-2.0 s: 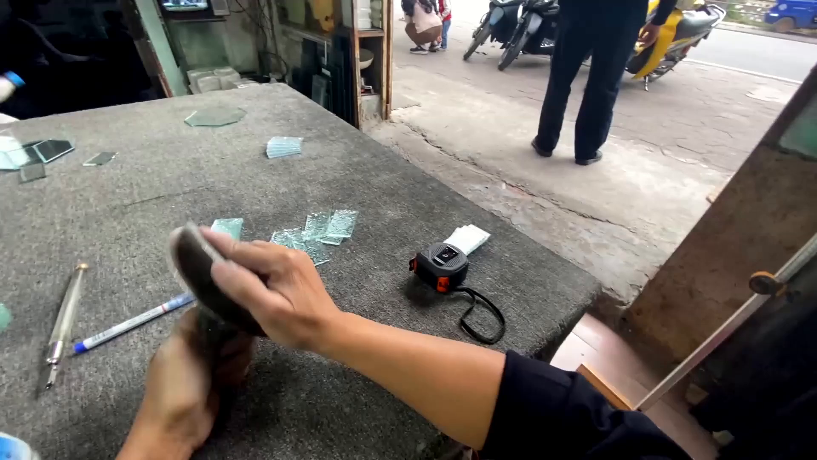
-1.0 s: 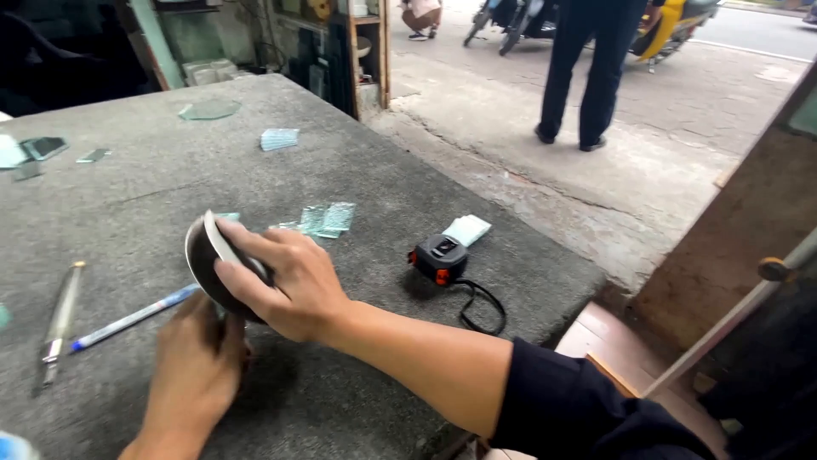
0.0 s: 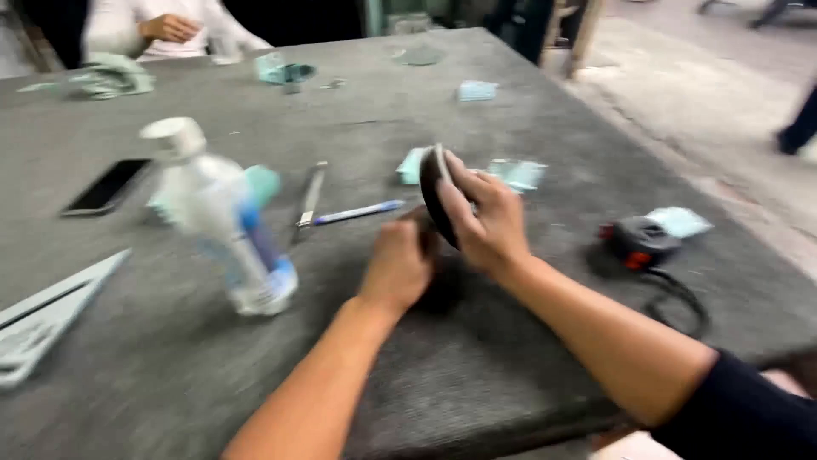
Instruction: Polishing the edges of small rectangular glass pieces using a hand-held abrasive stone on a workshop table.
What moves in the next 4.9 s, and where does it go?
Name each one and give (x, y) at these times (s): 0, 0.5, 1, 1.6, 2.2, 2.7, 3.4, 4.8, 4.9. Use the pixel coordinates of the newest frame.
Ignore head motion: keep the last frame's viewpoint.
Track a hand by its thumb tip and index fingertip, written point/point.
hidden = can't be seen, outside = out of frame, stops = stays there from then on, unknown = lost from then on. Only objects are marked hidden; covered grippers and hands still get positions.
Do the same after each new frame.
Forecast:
half-round abrasive stone: (438, 194) (424, 189) (478, 159) (425, 182) (425, 191) (423, 200) (438, 187) (429, 193) (424, 197)
small rectangular textured glass piece: hidden hidden (383, 196) (409, 221) hidden hidden hidden (406, 230) (401, 228)
left hand: (448, 230)/(446, 230) (421, 241)/(422, 236) (395, 189)/(400, 201) (433, 219)/(434, 227) (424, 239)/(434, 214) (420, 243)/(419, 233) (425, 236)/(422, 236) (419, 229)/(414, 232) (418, 233)/(411, 242)
right hand: (443, 186)/(442, 149) (440, 193)/(435, 152) (488, 147)/(491, 115) (431, 185)/(437, 144) (435, 189)/(439, 151) (435, 195)/(431, 161) (449, 171)/(444, 147) (434, 185)/(435, 153) (431, 199)/(434, 161)

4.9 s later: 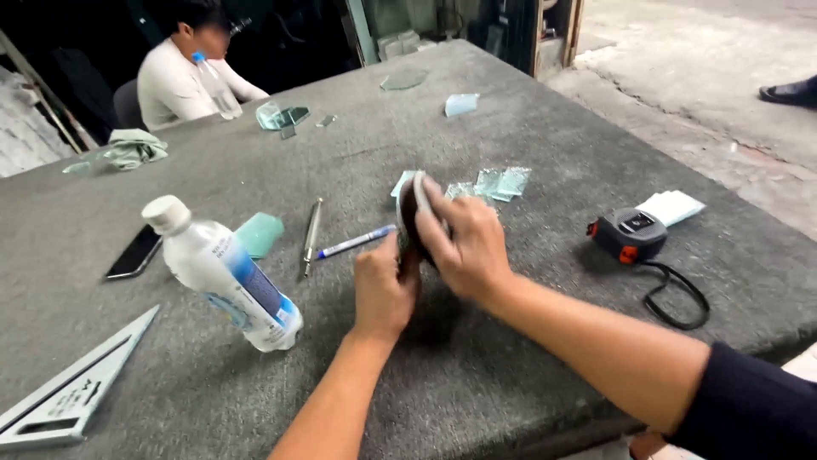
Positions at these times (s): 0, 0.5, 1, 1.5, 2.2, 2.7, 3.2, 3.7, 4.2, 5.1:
half-round abrasive stone: (415, 217) (397, 233) (461, 179) (408, 240) (411, 243) (418, 236) (423, 213) (423, 211) (460, 180) (416, 226)
small rectangular textured glass piece: (401, 248) (406, 238) (411, 228) (391, 251) (401, 261) (409, 261) (426, 264) (416, 263) (417, 249) (422, 252)
left hand: (417, 250)/(412, 260) (418, 251)/(416, 267) (417, 236)/(415, 214) (392, 227)/(394, 223) (407, 232)/(412, 233) (413, 237)/(412, 240) (425, 241)/(422, 245) (424, 241)/(428, 240) (417, 231)/(420, 232) (432, 256)/(425, 246)
right hand: (420, 219)/(421, 183) (405, 243)/(400, 196) (463, 160)/(467, 135) (410, 250)/(401, 208) (412, 250)/(406, 210) (415, 239)/(418, 207) (420, 210)/(428, 183) (419, 207)/(424, 182) (461, 164)/(470, 139) (420, 219)/(418, 186)

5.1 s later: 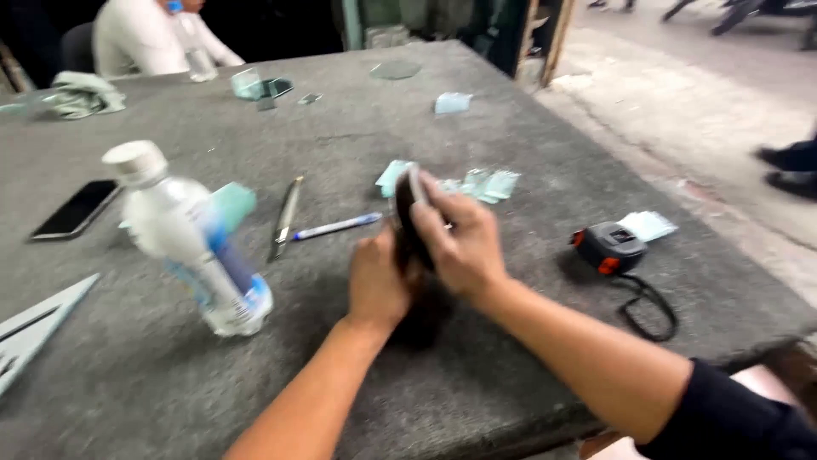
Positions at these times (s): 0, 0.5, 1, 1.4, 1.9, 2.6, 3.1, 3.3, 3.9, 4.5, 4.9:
half-round abrasive stone: (411, 215) (424, 203) (465, 174) (440, 186) (412, 211) (416, 204) (428, 192) (466, 165) (396, 221) (399, 210) (456, 166)
small rectangular textured glass piece: (412, 244) (415, 245) (383, 213) (383, 228) (389, 229) (405, 234) (416, 237) (379, 204) (363, 225) (366, 237) (405, 237)
left hand: (420, 248)/(414, 238) (425, 249)/(416, 249) (387, 212)/(401, 214) (385, 208)/(409, 212) (410, 241)/(389, 203) (417, 267)/(417, 245) (411, 261)/(416, 247) (408, 210)/(401, 212) (347, 198)/(368, 205) (363, 206)/(371, 228) (401, 211)/(413, 237)
right hand: (417, 208)/(417, 173) (431, 187)/(431, 157) (479, 154)/(471, 124) (448, 174)/(443, 139) (422, 208)/(417, 165) (421, 194)/(424, 155) (437, 175)/(439, 145) (480, 153)/(487, 114) (406, 241)/(393, 188) (418, 235)/(406, 175) (470, 162)/(472, 120)

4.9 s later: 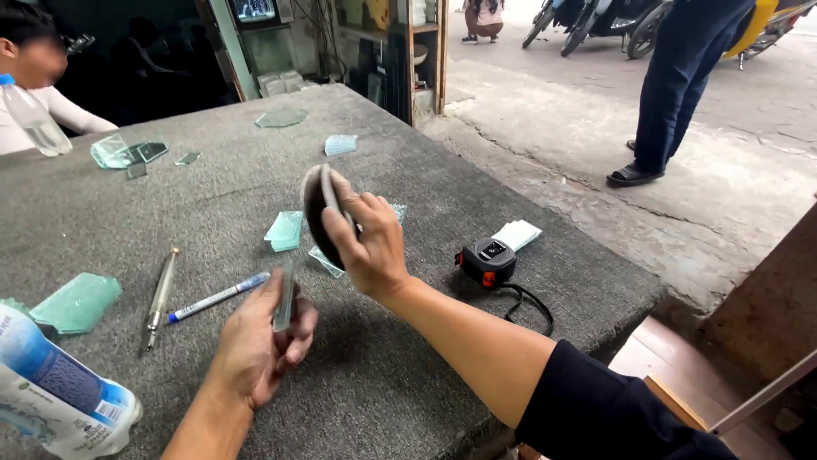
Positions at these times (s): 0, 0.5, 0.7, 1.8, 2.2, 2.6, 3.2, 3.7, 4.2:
half-round abrasive stone: (323, 215) (305, 229) (277, 250) (346, 223) (279, 286) (323, 221) (305, 237) (341, 207) (395, 192)
small rectangular textured glass piece: (283, 296) (251, 286) (252, 282) (300, 261) (256, 269) (208, 278) (489, 225) (495, 233) (495, 233)
left hand: (279, 269)/(298, 293) (289, 270)/(276, 289) (267, 274)/(269, 273) (298, 277)/(294, 270) (274, 294)/(274, 288) (209, 269)/(193, 258) (491, 221)/(476, 210) (327, 186)/(325, 179) (332, 251)/(287, 240)
right hand: (332, 210)/(332, 167) (310, 231)/(309, 184) (284, 258)/(279, 206) (352, 200)/(343, 198) (279, 281)/(262, 244) (322, 219)/(331, 193) (393, 180)/(382, 163) (343, 196)/(347, 175) (418, 163)/(387, 181)

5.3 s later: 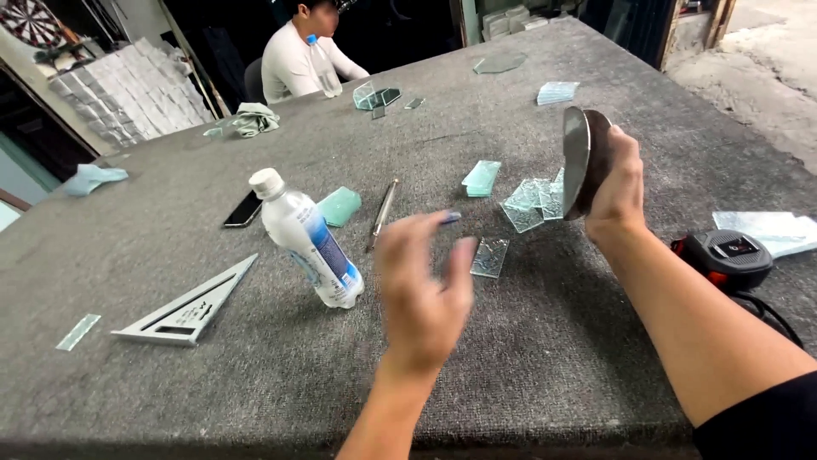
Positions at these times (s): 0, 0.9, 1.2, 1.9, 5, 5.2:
half-round abrasive stone: (583, 162) outside outside outside hidden (801, 326)
small rectangular textured glass piece: (488, 257) (488, 257) (488, 257) (488, 257) (494, 248) (452, 219)
plastic water bottle with white cap and blue-white label: (310, 243) (431, 264) outside outside (284, 251) (284, 251)
left hand: (462, 238)/(452, 213) (473, 314)/(427, 267) outside/(719, 459) outside (492, 251)/(485, 244) (455, 223)/(450, 224)
right hand: (614, 128)/(582, 130) outside outside outside outside (759, 287)/(750, 219)

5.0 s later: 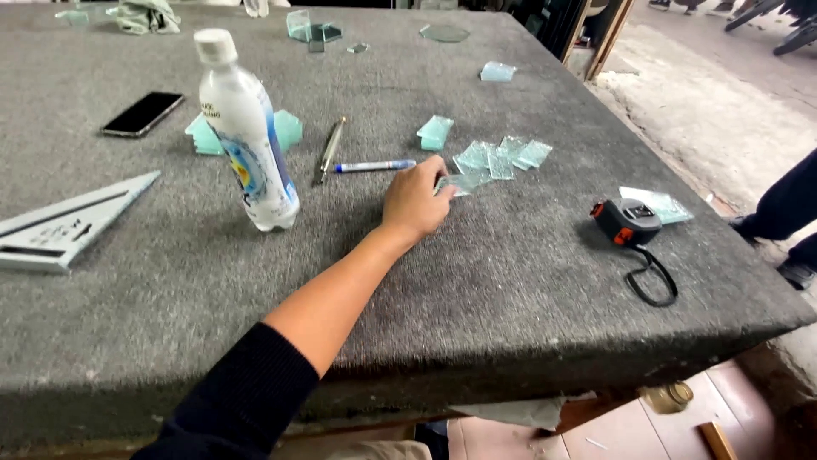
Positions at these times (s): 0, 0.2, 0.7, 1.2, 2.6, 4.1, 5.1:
half-round abrasive stone: hidden (701, 240) (434, 149) (465, 142) (456, 139) (479, 148) (417, 165)
small rectangular textured glass piece: (454, 185) (425, 147) (414, 158) (442, 160) (438, 163) (435, 154) hidden
left hand: (452, 189)/(444, 183) (426, 152)/(420, 154) (433, 155)/(430, 154) (446, 168)/(437, 172) (446, 169)/(439, 173) (439, 154)/(433, 162) (431, 154)/(428, 175)
right hand: (763, 259)/(767, 213) (678, 214)/(682, 161) (440, 135)/(452, 105) (470, 121)/(474, 103) (464, 129)/(470, 100) (496, 120)/(495, 106) (428, 182)/(423, 132)

